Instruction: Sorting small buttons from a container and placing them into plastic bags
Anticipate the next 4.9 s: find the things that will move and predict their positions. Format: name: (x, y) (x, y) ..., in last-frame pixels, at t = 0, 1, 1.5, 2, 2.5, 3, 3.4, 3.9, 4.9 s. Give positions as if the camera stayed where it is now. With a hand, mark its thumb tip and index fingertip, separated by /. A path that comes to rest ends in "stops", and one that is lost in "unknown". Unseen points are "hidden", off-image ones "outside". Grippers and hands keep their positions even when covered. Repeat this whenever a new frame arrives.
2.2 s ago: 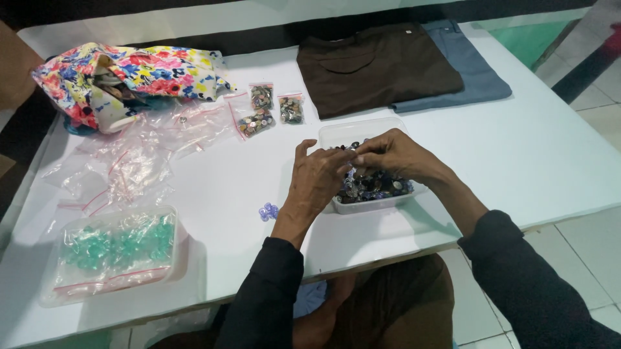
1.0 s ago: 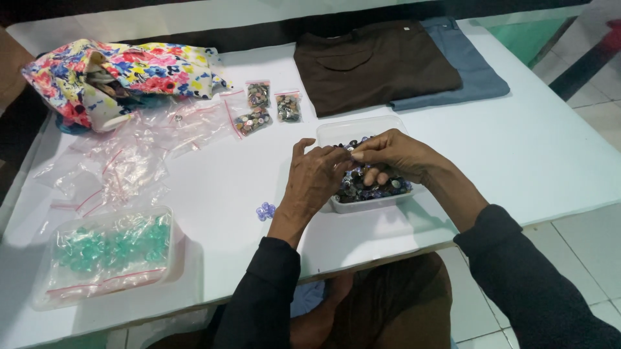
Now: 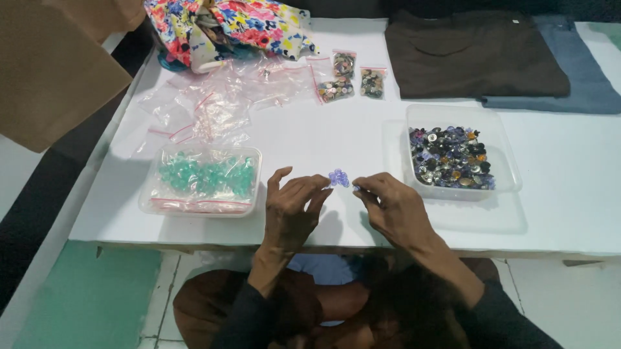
small purple buttons: (339, 177) (337, 180) (331, 180) (335, 175) (336, 176) (337, 177) (336, 179) (325, 182) hidden
left hand: (331, 190)/(331, 183) (334, 193)/(328, 173) (337, 188)/(332, 170) (335, 188)/(332, 170) (336, 191)/(329, 169) (333, 193)/(329, 174) (335, 196)/(329, 174) (316, 193)/(320, 178) (231, 126)/(234, 125)
right hand: (359, 191)/(356, 183) (345, 187)/(348, 167) (343, 178)/(338, 170) (341, 176)/(340, 163) (344, 178)/(348, 160) (346, 189)/(352, 169) (342, 189)/(349, 165) (340, 181)/(338, 172) (248, 130)/(238, 113)

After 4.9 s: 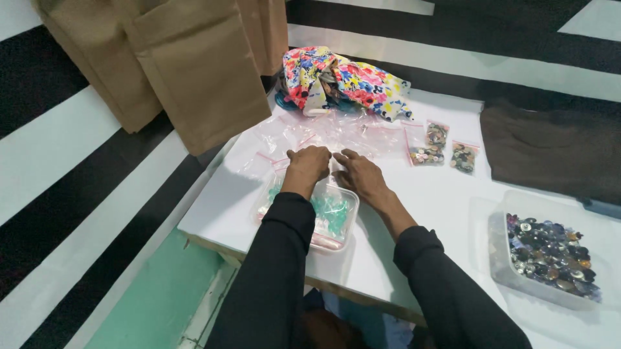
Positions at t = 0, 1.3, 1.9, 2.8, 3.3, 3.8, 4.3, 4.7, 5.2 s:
small clear zip bag with red seal: hidden (434, 145) (438, 203) (443, 221) (442, 229) (448, 227) (451, 223) (467, 240) (458, 239)
left hand: (323, 165)/(324, 165) (431, 152)/(429, 149) (443, 207)/(439, 198) (448, 228)/(447, 226) (449, 237)/(450, 237) (445, 239)/(448, 241) (440, 231)/(441, 234) (469, 253)/(484, 226) (453, 238)/(453, 243)
right hand: (340, 173)/(334, 156) (453, 131)/(461, 132) (448, 215)/(452, 192) (454, 245)/(461, 210) (458, 245)/(462, 217) (455, 241)/(454, 223) (471, 252)/(450, 238) (478, 252)/(468, 246) (474, 246)/(463, 235)

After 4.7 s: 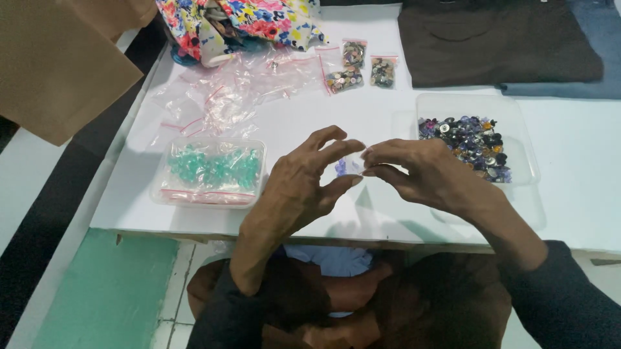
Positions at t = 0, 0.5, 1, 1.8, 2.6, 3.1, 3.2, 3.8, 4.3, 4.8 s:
small clear zip bag with red seal: (355, 163) (348, 164) (321, 171) (325, 163) (319, 164) (314, 167) (314, 167) (317, 165) (312, 163) (309, 161)
left hand: (355, 176)/(363, 144) (343, 164)/(346, 169) (310, 178)/(307, 174) (324, 162)/(319, 164) (316, 165)/(311, 166) (305, 166)/(305, 167) (304, 166)/(306, 167) (312, 167)/(314, 166) (305, 163)/(306, 163) (301, 165)/(300, 163)
right hand: (372, 171)/(361, 168) (363, 167)/(351, 159) (354, 171)/(345, 160) (330, 149)/(322, 140) (342, 148)/(335, 138) (345, 178)/(337, 173) (346, 174)/(339, 166) (324, 150)/(319, 138) (342, 148)/(334, 138) (341, 158)/(338, 150)

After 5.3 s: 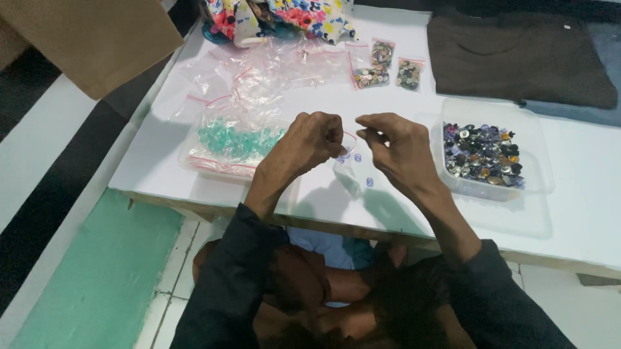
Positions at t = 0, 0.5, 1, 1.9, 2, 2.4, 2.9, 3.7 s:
small purple buttons: (344, 156) (337, 159) (332, 158) (358, 148) (359, 148) (377, 148) (378, 161) (355, 161)
small clear zip bag with red seal: (346, 147) (340, 149) (336, 148) (360, 141) (361, 141) (378, 141) (378, 148) (358, 147)
left hand: (336, 151)/(338, 149) (330, 151)/(333, 149) (327, 151)/(329, 149) (355, 157)/(356, 112) (362, 162)/(350, 104) (378, 165)/(368, 151) (393, 154)/(384, 137) (360, 132)/(363, 133)
right hand: (361, 132)/(356, 118) (367, 158)/(363, 143) (364, 138)/(363, 126) (372, 150)/(365, 140) (379, 149)/(372, 143) (398, 137)/(395, 135) (397, 138)/(390, 117) (366, 149)/(362, 127)

